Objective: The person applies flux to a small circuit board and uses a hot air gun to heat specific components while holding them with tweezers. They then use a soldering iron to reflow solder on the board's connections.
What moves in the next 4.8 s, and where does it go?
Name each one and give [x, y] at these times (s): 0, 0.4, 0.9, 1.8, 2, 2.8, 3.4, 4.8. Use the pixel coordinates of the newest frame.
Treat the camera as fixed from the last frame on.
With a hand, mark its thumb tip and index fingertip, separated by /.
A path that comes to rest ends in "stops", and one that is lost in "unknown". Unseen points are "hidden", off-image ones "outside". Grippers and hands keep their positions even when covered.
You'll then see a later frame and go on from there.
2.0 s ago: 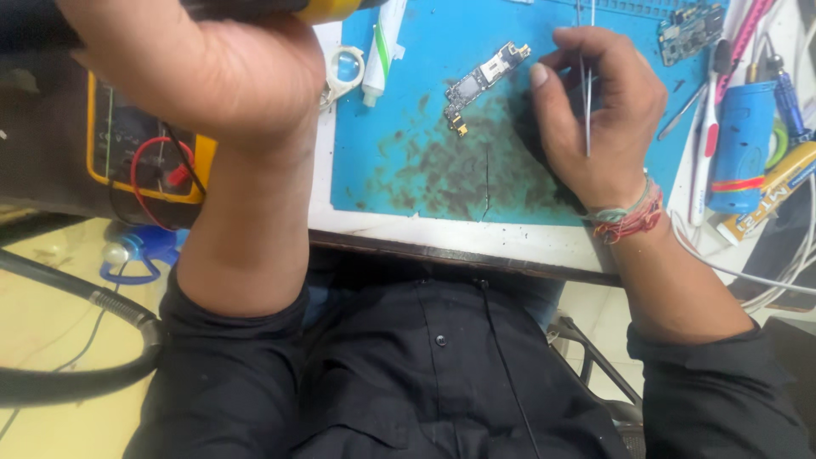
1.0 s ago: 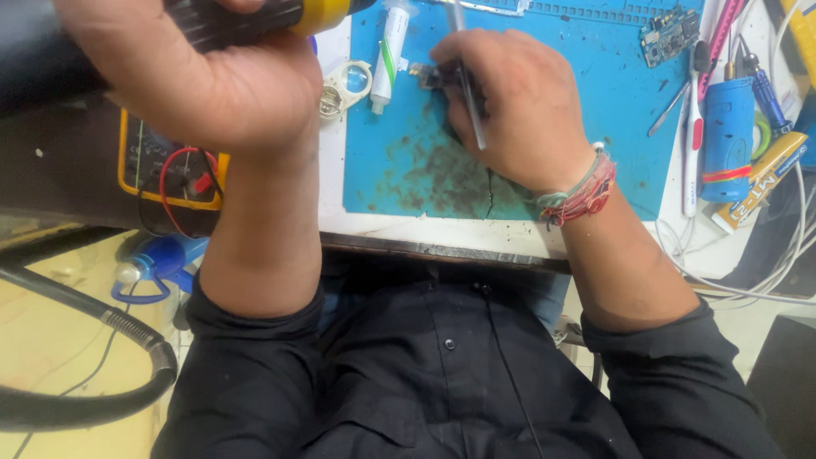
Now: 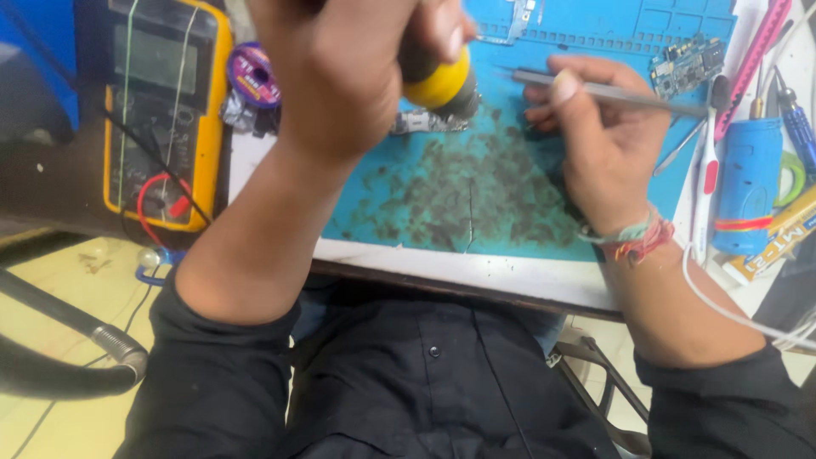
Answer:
black and yellow hot air gun: [421, 61] [338, 26] [352, 42] [353, 47] stops
metal tweezers: [604, 93] [572, 126] stops
left hand: outside/[439, 33] outside outside/[367, 10] outside/[371, 6] outside/[368, 21] outside/[366, 13] outside/[366, 18] outside/[368, 21]
right hand: [564, 82]/[558, 63] [524, 113]/[534, 113] [520, 116]/[535, 110] stops

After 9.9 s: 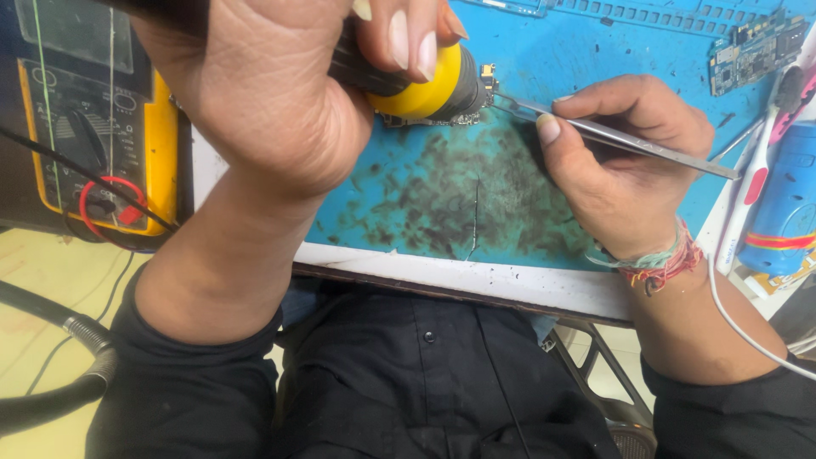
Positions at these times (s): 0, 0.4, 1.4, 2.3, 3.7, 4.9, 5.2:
black and yellow hot air gun: [353, 68] [354, 68] [354, 68] [355, 70] [356, 71] [288, 113] [0, 263]
metal tweezers: [616, 136] [616, 136] [615, 137] [615, 137] [617, 137] [636, 109] [639, 106]
left hand: outside/[369, 12] outside/[369, 15] outside/[369, 19] outside/[369, 15] outside/[372, 24] [149, 119]/[218, 134] outside
right hand: [552, 114]/[571, 108] [552, 114]/[571, 111] [552, 114]/[571, 110] [551, 114]/[570, 108] [551, 114]/[570, 110] [586, 89]/[603, 87] [591, 84]/[600, 90]

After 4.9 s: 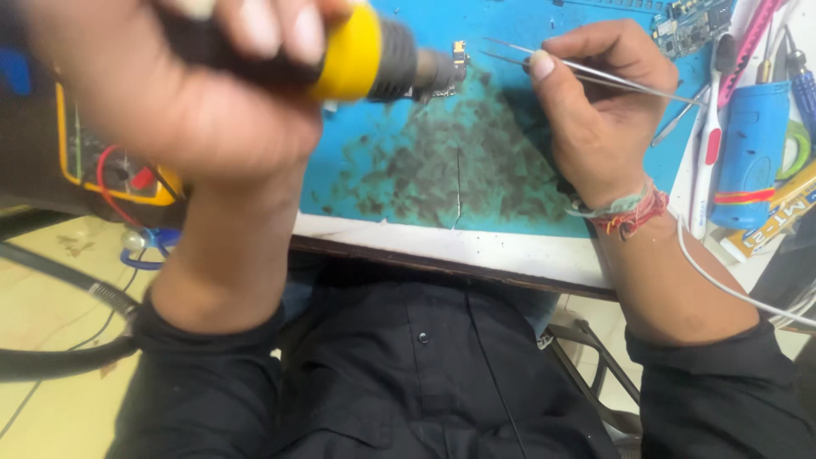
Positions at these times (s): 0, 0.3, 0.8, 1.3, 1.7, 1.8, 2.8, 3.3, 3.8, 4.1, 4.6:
black and yellow hot air gun: [274, 57] [21, 224] outside outside [5, 127] stops
metal tweezers: [589, 73] [592, 71] [590, 94] [579, 74] [576, 71] [577, 71] [567, 90] [570, 90] [568, 94] [583, 80] [591, 81]
left hand: [158, 52]/[216, 75] outside outside outside/[75, 165] [405, 142]/[386, 93] [410, 135]/[389, 84] [446, 151]/[419, 142] [446, 150]/[420, 139] [444, 150]/[420, 138] [452, 145]/[419, 124] unknown
right hand: [543, 59]/[559, 57] [548, 54]/[556, 60] [530, 68]/[541, 68] [532, 64]/[542, 67] [531, 62]/[540, 67] [532, 61]/[540, 67] [513, 86]/[517, 76] [509, 88]/[513, 75] [511, 94]/[515, 85] [528, 74]/[537, 65] [543, 69]/[546, 62]

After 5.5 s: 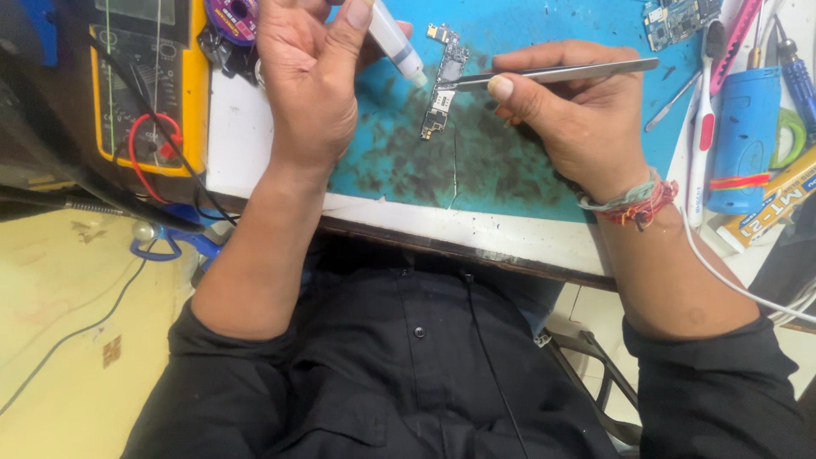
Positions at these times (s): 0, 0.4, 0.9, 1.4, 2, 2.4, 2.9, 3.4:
white and green flux tube: [389, 36] [392, 39] [397, 40] [367, 24] [331, 27] stops
left hand: [358, 6]/outside [367, 7]/outside [370, 9]/outside [346, 2]/outside [353, 28]/outside [447, 135]/[420, 103] stops
right hand: [500, 85]/[503, 65] [494, 85]/[497, 67] [494, 85]/[495, 67] [507, 72]/[508, 62] [502, 71]/[507, 65] [502, 74]/[504, 64] [499, 73]/[504, 60] [506, 69]/[510, 61]

